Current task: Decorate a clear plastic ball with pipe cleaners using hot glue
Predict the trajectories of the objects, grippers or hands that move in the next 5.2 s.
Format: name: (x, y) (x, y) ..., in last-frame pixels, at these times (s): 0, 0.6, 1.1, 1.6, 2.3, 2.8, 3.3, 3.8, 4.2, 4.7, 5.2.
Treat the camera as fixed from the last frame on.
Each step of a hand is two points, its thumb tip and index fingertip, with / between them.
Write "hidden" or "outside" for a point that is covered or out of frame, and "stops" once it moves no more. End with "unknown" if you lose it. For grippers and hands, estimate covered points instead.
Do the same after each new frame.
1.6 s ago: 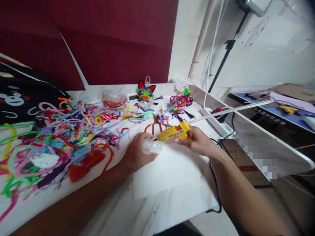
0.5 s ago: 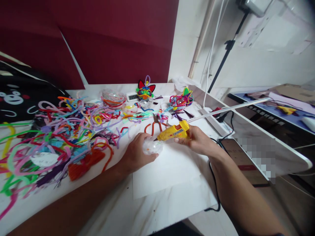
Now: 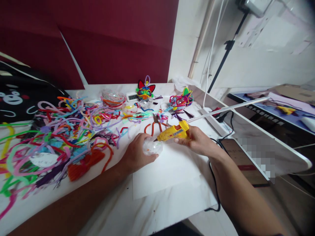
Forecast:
yellow hot glue gun: (175, 132) (175, 131) (175, 131) (175, 131) (193, 112) (195, 110) (194, 111) (184, 116) (181, 119) (181, 119) (179, 121)
small purple disc: hidden hidden hidden hidden hidden hidden (164, 115) (147, 127) (148, 133) (151, 136) (141, 128)
left hand: (155, 154)/(151, 139) (155, 154)/(151, 139) (155, 154)/(151, 139) (155, 155)/(151, 140) (152, 126)/(153, 129) unknown
right hand: (174, 142)/(174, 136) (174, 142)/(173, 136) (174, 140)/(173, 134) (174, 140)/(172, 134) (187, 117)/(186, 114) (188, 114)/(187, 113) (188, 114)/(186, 113) (179, 123)/(177, 118) (176, 127)/(176, 122) (177, 127)/(176, 123) (175, 128)/(174, 124)

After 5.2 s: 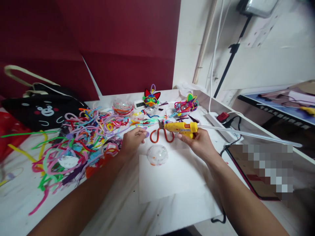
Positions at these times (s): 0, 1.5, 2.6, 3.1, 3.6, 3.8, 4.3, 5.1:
yellow hot glue gun: (182, 128) (178, 131) (178, 132) (177, 132) (178, 130) (176, 131) (171, 125) (171, 133)
light green coiled pipe cleaner: (154, 120) (154, 120) (146, 119) (131, 122) (132, 126) (136, 129) (138, 130) (139, 131)
left hand: (147, 133)/(147, 133) (153, 120)/(153, 121) (146, 121)/(146, 116) (131, 122)/(130, 119) (130, 127)/(128, 124) (135, 130)/(133, 127) (138, 131)/(135, 128) (139, 132)/(137, 129)
right hand: (178, 135)/(177, 131) (174, 137)/(175, 138) (174, 138)/(175, 139) (173, 139)/(175, 138) (174, 138)/(178, 132) (173, 139)/(178, 131) (168, 130)/(174, 127) (172, 133)/(180, 130)

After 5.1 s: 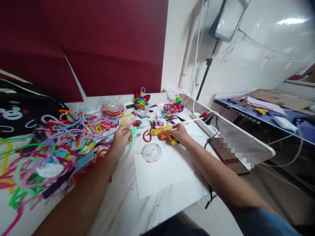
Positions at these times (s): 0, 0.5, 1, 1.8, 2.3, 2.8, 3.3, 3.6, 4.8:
light green coiled pipe cleaner: (133, 131) (137, 130) (149, 131) (150, 127) (148, 127) (151, 126) stops
left hand: (133, 132)/(130, 129) (134, 130)/(132, 127) (146, 132)/(145, 130) (146, 126)/(144, 124) (151, 130)/(149, 132) (145, 131)/(148, 129) (146, 133)/(150, 134) (147, 133)/(151, 133) (150, 134)/(152, 134)
right hand: (164, 132)/(171, 129) (155, 130)/(156, 131) (149, 133)/(153, 135) (153, 130)/(154, 124) (154, 130)/(152, 127) (156, 128)/(151, 125) (155, 129)/(152, 130) (155, 129)/(153, 129) (157, 128)/(157, 129)

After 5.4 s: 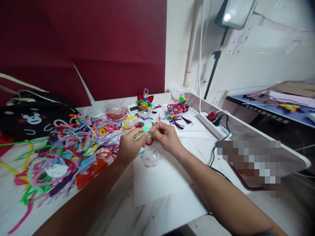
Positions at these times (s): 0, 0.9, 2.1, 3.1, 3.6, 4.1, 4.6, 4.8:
light green coiled pipe cleaner: (146, 129) (151, 137) (144, 132) (137, 137) (139, 137) (139, 140) (135, 138) (136, 138)
left hand: (147, 134)/(146, 138) (148, 139)/(147, 145) (149, 135)/(148, 141) (138, 144)/(136, 149) (138, 145)/(137, 147) (139, 147)/(137, 153) (138, 145)/(139, 148) (138, 145)/(139, 150)
right hand: (151, 130)/(152, 133) (160, 125)/(161, 127) (148, 134)/(149, 135) (149, 140)/(146, 140) (151, 141)/(148, 143) (145, 145)/(147, 148) stops

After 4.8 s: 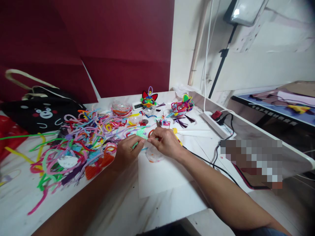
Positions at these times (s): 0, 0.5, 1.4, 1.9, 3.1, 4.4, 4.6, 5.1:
light green coiled pipe cleaner: (141, 133) (139, 132) (135, 128) (146, 132) (145, 134) (148, 134) (151, 134) (153, 134)
left hand: (143, 140)/(144, 145) (142, 139)/(142, 145) (137, 134)/(131, 125) (144, 137)/(143, 137) (140, 136)/(141, 138) (146, 138)/(144, 139) (147, 140)/(146, 139) (145, 141)/(144, 142)
right hand: (148, 140)/(151, 142) (149, 139)/(151, 140) (154, 133)/(150, 134) (151, 133)/(148, 125) (152, 136)/(149, 132) (151, 135)/(152, 133) (148, 139)/(150, 133) (147, 138)/(151, 137)

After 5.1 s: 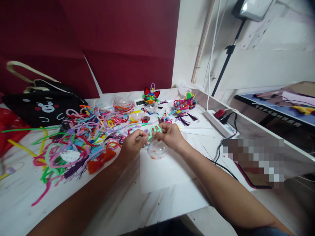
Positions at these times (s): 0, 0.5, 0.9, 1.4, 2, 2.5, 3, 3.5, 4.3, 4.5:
left hand: (148, 137)/(147, 138) (147, 138)/(148, 142) (151, 139)/(148, 138) (151, 137)/(148, 138) (153, 140)/(149, 141) (148, 144)/(152, 147) (148, 137)/(145, 140) (150, 137)/(146, 139) (148, 150)/(153, 152) (148, 142)/(148, 142)
right hand: (150, 134)/(154, 133) (150, 135)/(156, 133) (150, 133)/(157, 130) (150, 141)/(154, 130) (150, 136)/(152, 129) (152, 138)/(155, 137) (152, 137)/(151, 135) (150, 136)/(155, 138) (158, 127)/(161, 129) (158, 127)/(162, 127)

